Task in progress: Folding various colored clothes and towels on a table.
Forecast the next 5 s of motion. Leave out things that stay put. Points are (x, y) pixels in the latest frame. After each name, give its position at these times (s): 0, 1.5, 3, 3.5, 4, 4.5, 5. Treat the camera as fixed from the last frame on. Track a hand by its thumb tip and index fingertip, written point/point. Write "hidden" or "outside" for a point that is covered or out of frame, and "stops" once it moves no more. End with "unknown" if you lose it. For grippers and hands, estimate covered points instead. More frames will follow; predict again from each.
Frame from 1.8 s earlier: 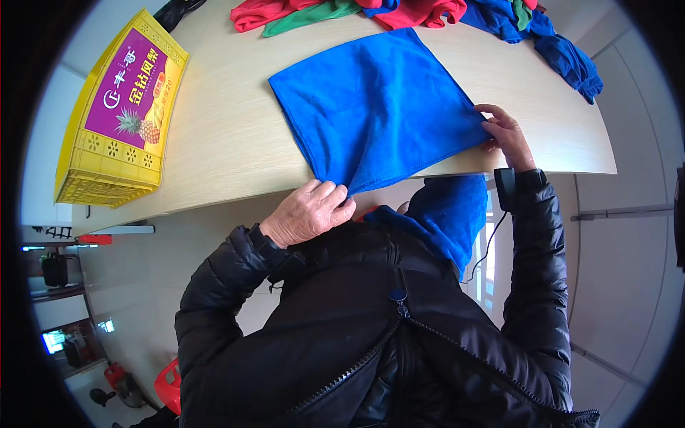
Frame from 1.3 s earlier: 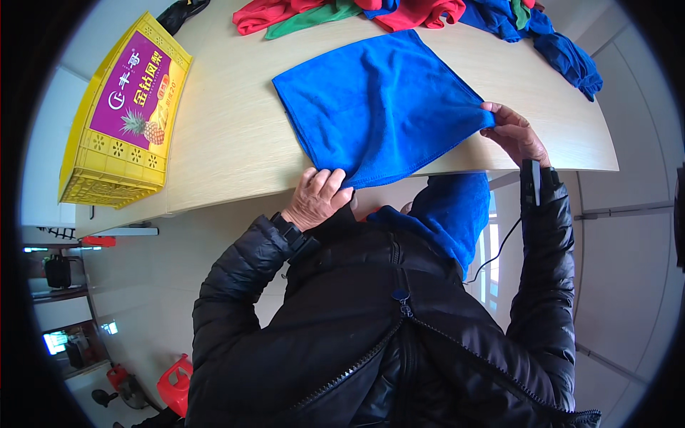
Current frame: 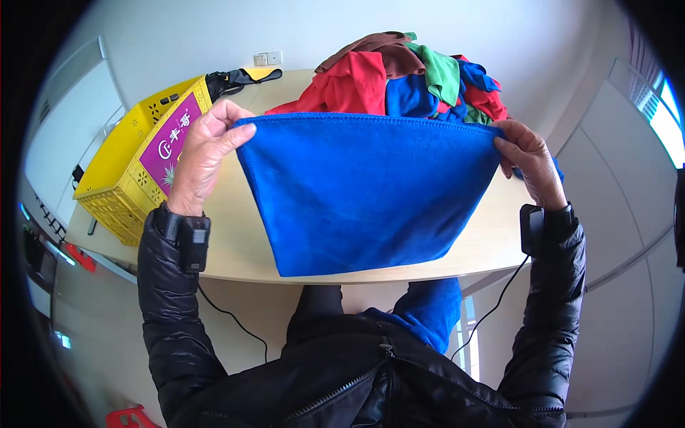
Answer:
blue towel: (364, 190) (427, 223) (393, 250) (389, 252) (386, 252) (384, 251) (400, 226)
left hand: (250, 128)/(249, 122) (358, 218)/(351, 215) (321, 224)/(317, 227) (319, 224)/(316, 228) (317, 227)/(313, 229) (316, 229)/(315, 230) (302, 197)/(302, 195)
right hand: (499, 137)/(491, 128) (494, 164)/(488, 158) (448, 232)/(445, 220) (446, 238)/(440, 230) (445, 242)/(439, 235) (437, 238)/(436, 231) (469, 201)/(467, 196)

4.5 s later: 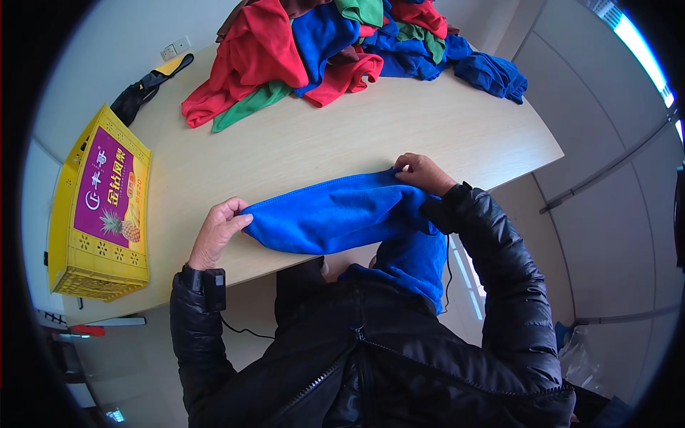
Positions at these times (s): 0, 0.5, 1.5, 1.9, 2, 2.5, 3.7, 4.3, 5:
blue towel: (338, 212) (342, 182) (282, 124) (271, 120) (290, 161) (300, 199) (303, 197) (301, 200) (291, 186)
left hand: (252, 217)/(253, 217) (219, 192)/(220, 188) (167, 82)/(166, 76) (182, 172)/(185, 163) (213, 221)/(217, 215) (237, 254)/(239, 250) (262, 221)/(257, 183) (280, 285)/(281, 248) (224, 235)/(222, 228)
right hand: (397, 176)/(394, 169) (421, 128)/(418, 123) (400, 27)/(393, 26) (402, 126)/(391, 118) (396, 178)/(386, 174) (401, 214)/(395, 214) (359, 193)/(350, 162) (391, 246)/(368, 214) (392, 190)/(385, 186)

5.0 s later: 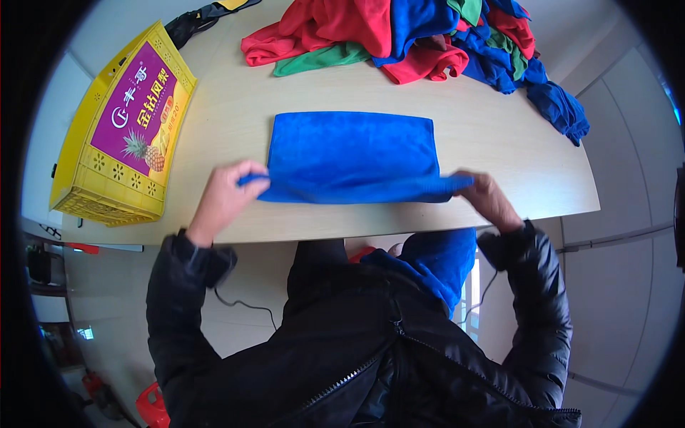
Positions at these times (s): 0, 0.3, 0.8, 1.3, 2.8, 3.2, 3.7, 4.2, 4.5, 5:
blue towel: (353, 160) (349, 152) (348, 183) (359, 198) (345, 190) (359, 197) (361, 191) (377, 194) (380, 197) (373, 196)
left hand: (264, 192)/(264, 184) (286, 130)/(285, 127) (274, 188)/(268, 181) (275, 202)/(267, 198) (312, 212)/(303, 184) (318, 211)/(319, 185) (404, 199)/(416, 179) (410, 185)/(425, 166) (408, 191)/(426, 169) (406, 199)/(426, 171)
right hand: (451, 195)/(445, 189) (427, 136)/(424, 148) (430, 183)/(434, 187) (446, 198)/(448, 200) (411, 208)/(417, 181) (454, 202)/(463, 181) (435, 180)/(440, 164) (439, 207)/(436, 194) (438, 210)/(435, 193) (458, 216)/(458, 202)

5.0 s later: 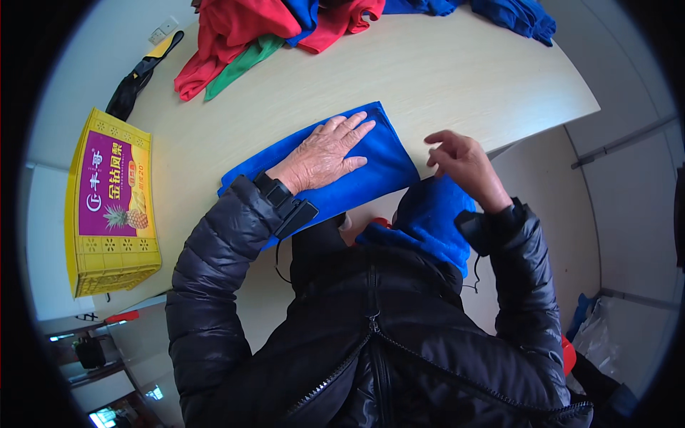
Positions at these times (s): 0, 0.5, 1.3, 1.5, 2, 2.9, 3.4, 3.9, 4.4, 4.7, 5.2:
blue towel: (323, 171) (310, 176) (307, 180) (306, 181) (312, 177) (304, 179) (266, 177) (304, 145) (318, 150) (313, 154) (312, 147)
left hand: (361, 160)/(371, 124) (296, 205)/(289, 173) (338, 224)/(340, 206) (320, 230)/(317, 220) (249, 207)/(240, 209) (234, 192)/(248, 185) (204, 183)/(204, 156) (323, 126)/(296, 93) (300, 132)/(300, 120) (302, 179)/(295, 150) (317, 186)/(298, 152)
right hand: (424, 159)/(422, 144) (345, 170)/(346, 133) (346, 161)/(348, 128) (347, 164)/(348, 129) (310, 181)/(310, 143) unknown

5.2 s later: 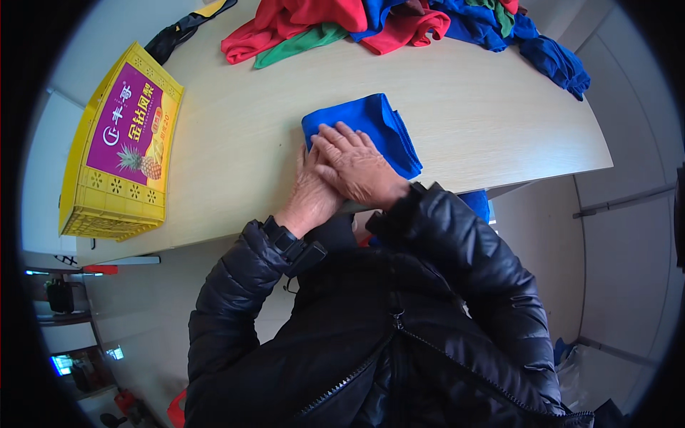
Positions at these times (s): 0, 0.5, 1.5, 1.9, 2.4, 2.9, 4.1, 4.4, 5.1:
blue towel: (362, 139) (353, 151) (354, 144) (356, 143) (354, 143) (346, 142) (349, 130) (348, 128) (355, 136)
left hand: (355, 178)/(345, 141) (342, 165)/(329, 126) (340, 192)/(341, 170) (338, 186)/(339, 167) (338, 191)/(340, 168) (341, 202)/(342, 180) (384, 182)/(361, 143) (378, 172)/(359, 140) (372, 158)/(354, 123)
right hand: (324, 172)/(320, 139) (359, 142)/(361, 112) (380, 172)/(363, 147) (375, 166)/(356, 149) (391, 163)/(374, 142) (396, 160)/(374, 140) (368, 146)/(360, 121) (371, 146)/(366, 119) (384, 142)/(379, 114)

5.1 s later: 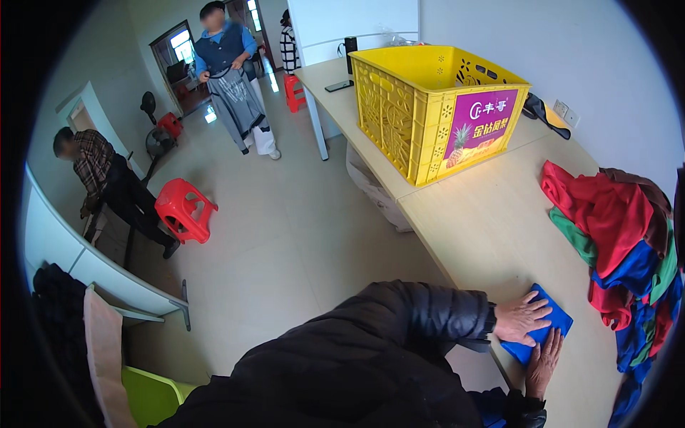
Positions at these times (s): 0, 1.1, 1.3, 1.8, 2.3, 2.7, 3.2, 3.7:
blue towel: (537, 325) (532, 320) (532, 322) (530, 321) (531, 323) (531, 322) (531, 321) (524, 315)
left hand: (529, 346)/(547, 320) (530, 336)/(537, 321) (528, 338)/(541, 320) (534, 338)/(547, 317) (532, 338)/(547, 314) (532, 335)/(546, 310) (532, 334)/(544, 310) (516, 315)/(526, 295)
right hand: (540, 346)/(556, 331) (533, 336)/(548, 322) (532, 340)/(548, 325) (545, 325)/(558, 309) (542, 327)/(555, 311) (542, 327)/(554, 311) (542, 326)/(554, 310) (536, 328)/(552, 310)

